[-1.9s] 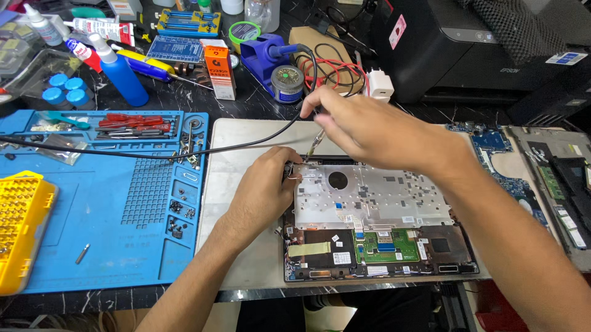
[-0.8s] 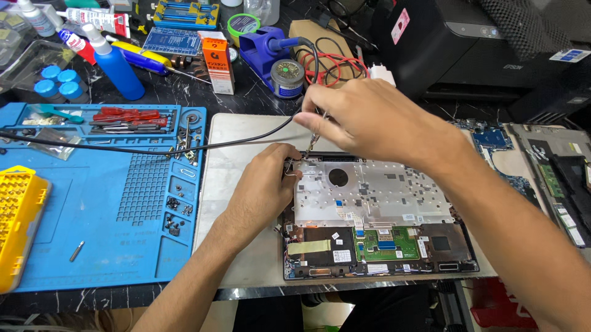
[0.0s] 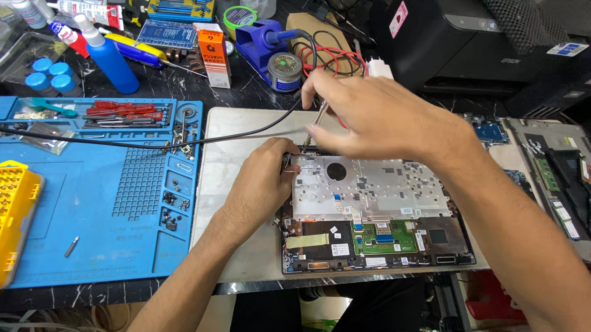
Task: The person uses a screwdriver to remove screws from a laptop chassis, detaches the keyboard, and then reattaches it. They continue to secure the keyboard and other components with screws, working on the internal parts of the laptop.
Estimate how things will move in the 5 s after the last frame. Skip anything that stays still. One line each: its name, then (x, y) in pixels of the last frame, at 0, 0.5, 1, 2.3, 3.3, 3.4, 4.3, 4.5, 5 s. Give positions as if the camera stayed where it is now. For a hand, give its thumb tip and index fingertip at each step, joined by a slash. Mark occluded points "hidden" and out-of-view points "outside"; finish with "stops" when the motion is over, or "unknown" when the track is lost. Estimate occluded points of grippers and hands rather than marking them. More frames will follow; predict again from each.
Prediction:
silver precision screwdriver: (320, 114) (340, 129) (382, 155) (283, 157) (340, 140) (337, 139) (326, 138) (324, 138) (309, 133)
left hand: (294, 170)/(296, 154) (294, 170)/(295, 155) (315, 165)/(314, 156) (176, 210)/(177, 202) (294, 183)/(294, 147) stops
right hand: (315, 131)/(314, 108) (343, 122)/(343, 118) (424, 140)/(419, 140) (307, 140)/(317, 143) (347, 131)/(352, 123) (344, 130)/(349, 122) (332, 128)/(334, 117) (332, 126)/(333, 118) (310, 123)/(301, 105)

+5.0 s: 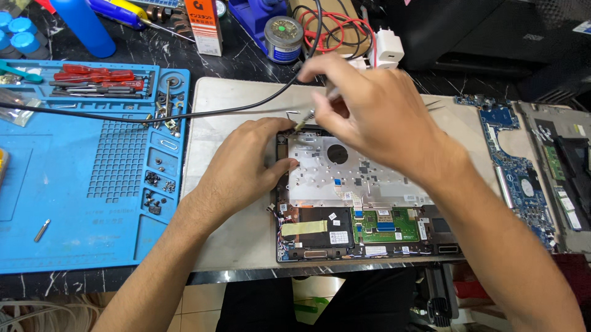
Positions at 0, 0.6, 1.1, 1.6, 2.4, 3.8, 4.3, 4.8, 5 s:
silver precision screwdriver: (316, 110) (305, 101) (300, 101) (298, 103) (295, 104) (302, 105) (303, 106) (308, 105) (316, 109)
right hand: (317, 97)/(308, 75) (306, 73)/(297, 84) (293, 75)/(280, 69) (294, 87)/(282, 78) (290, 87)/(274, 70) (294, 79)/(290, 76) (286, 91)/(299, 83) (302, 97)/(304, 90) (322, 99)/(303, 87)

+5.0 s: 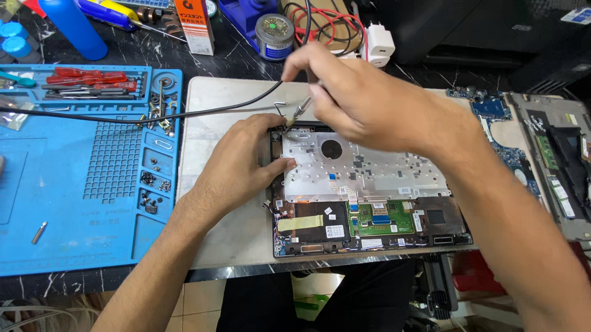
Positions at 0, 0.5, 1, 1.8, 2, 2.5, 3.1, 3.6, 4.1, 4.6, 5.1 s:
silver precision screwdriver: (306, 103) (374, 116) (330, 147) (319, 143) (333, 152) (344, 146) (336, 142) (317, 128) (293, 124) (291, 121) (294, 126)
left hand: (292, 164)/(284, 121) (287, 171)/(280, 131) (244, 173)/(247, 172) (165, 186)/(167, 176) (245, 182)/(238, 156) (292, 172)/(276, 148) (294, 179)/(279, 155) (294, 179)/(280, 153) (296, 181)/(279, 148) (299, 185)/(279, 147) (299, 188)/(280, 151)
right hand: (312, 93)/(292, 82) (399, 96)/(399, 89) (364, 127)/(368, 121) (350, 125)/(361, 123) (361, 132)/(374, 127) (346, 143)/(370, 130) (338, 137)/(358, 128) (308, 132)/(313, 110) (267, 96)/(301, 103) (296, 110)/(279, 106) (285, 101)/(277, 96)

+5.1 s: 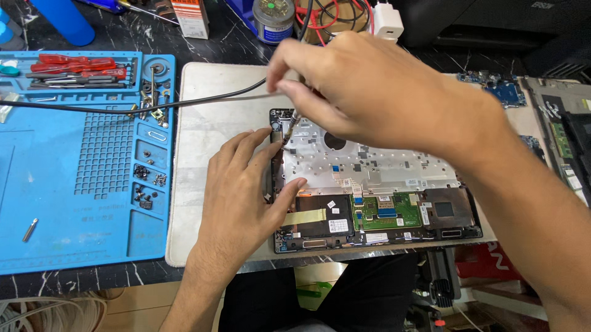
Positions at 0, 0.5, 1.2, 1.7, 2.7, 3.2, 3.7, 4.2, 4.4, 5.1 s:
silver precision screwdriver: (296, 115) (295, 117) (296, 113) (294, 122) (364, 128) (286, 163) (256, 154) (336, 162) (367, 162) (511, 182)
left hand: (302, 181)/(281, 142) (302, 181)/(282, 141) (302, 182)/(280, 142) (302, 182)/(281, 142) (286, 164)/(277, 148) (223, 175)/(223, 174) (164, 185)/(160, 185) (235, 183)/(237, 161) (279, 182)/(290, 170) (386, 173)/(400, 166)
right hand: (286, 87)/(278, 82) (279, 101)/(290, 91) (304, 86)/(283, 83) (288, 100)/(297, 88) (382, 109)/(390, 100) (331, 140)/(342, 131) (316, 130)/(331, 122) (375, 136)/(389, 127) (392, 141)/(405, 133) (493, 174)/(490, 164)

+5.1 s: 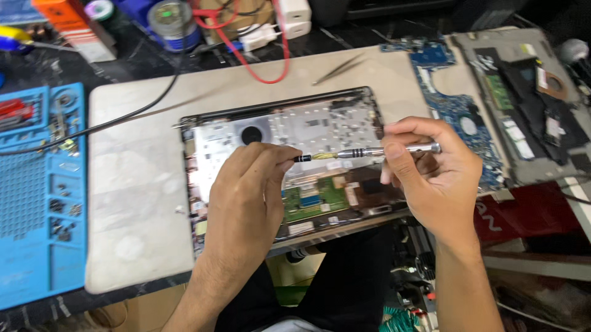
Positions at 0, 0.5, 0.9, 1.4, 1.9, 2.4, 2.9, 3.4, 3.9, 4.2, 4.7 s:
silver precision screwdriver: (364, 152) (468, 177) (454, 162) (400, 147) (400, 147) (400, 147) (400, 147) (400, 147) hidden hidden hidden
left hand: (282, 163)/(296, 153) (379, 147)/(400, 126) (362, 153)/(377, 147) (253, 190)/(206, 154) (250, 193)/(205, 158) (252, 193)/(199, 154) (248, 192)/(207, 158) (249, 195)/(253, 165) (259, 195)/(255, 176) (267, 191)/(260, 176) (272, 187)/(257, 177)
right hand: (390, 144)/(391, 133) (427, 181)/(423, 170) (420, 164)/(421, 151) (367, 168)/(375, 138) (361, 169)/(377, 131) (361, 165)/(379, 131) (359, 167)/(383, 132) (361, 166)/(388, 132) (366, 164)/(396, 125) (367, 165)/(393, 124) (368, 173)/(385, 109)

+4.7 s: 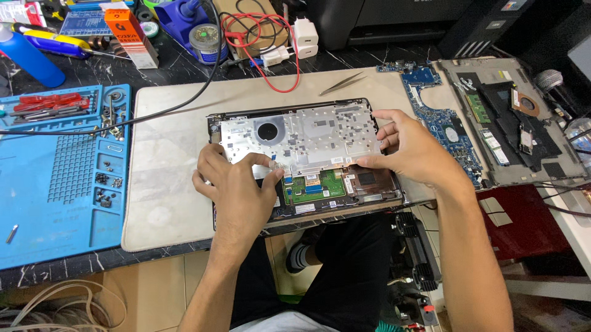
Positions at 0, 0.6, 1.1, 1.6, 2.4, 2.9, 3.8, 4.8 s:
laptop keyboard with silver backplate: (301, 141) (299, 141) (299, 140) (302, 135) (312, 96) (339, 90) (370, 102) (518, 110)
left hand: (279, 174)/(267, 166) (271, 170)/(265, 168) (273, 176)/(266, 165) (269, 176)/(264, 158) (245, 139)/(218, 104) (285, 146)/(238, 108) (292, 114)/(265, 86) (452, 62)/(446, 53)
right hand: (361, 166)/(377, 115) (359, 173)/(362, 109) (362, 174)/(365, 109) (362, 174)/(381, 95) (380, 120)/(417, 55) (465, 93)/(440, 79) (437, 157)/(442, 131) (568, 156)/(580, 151)

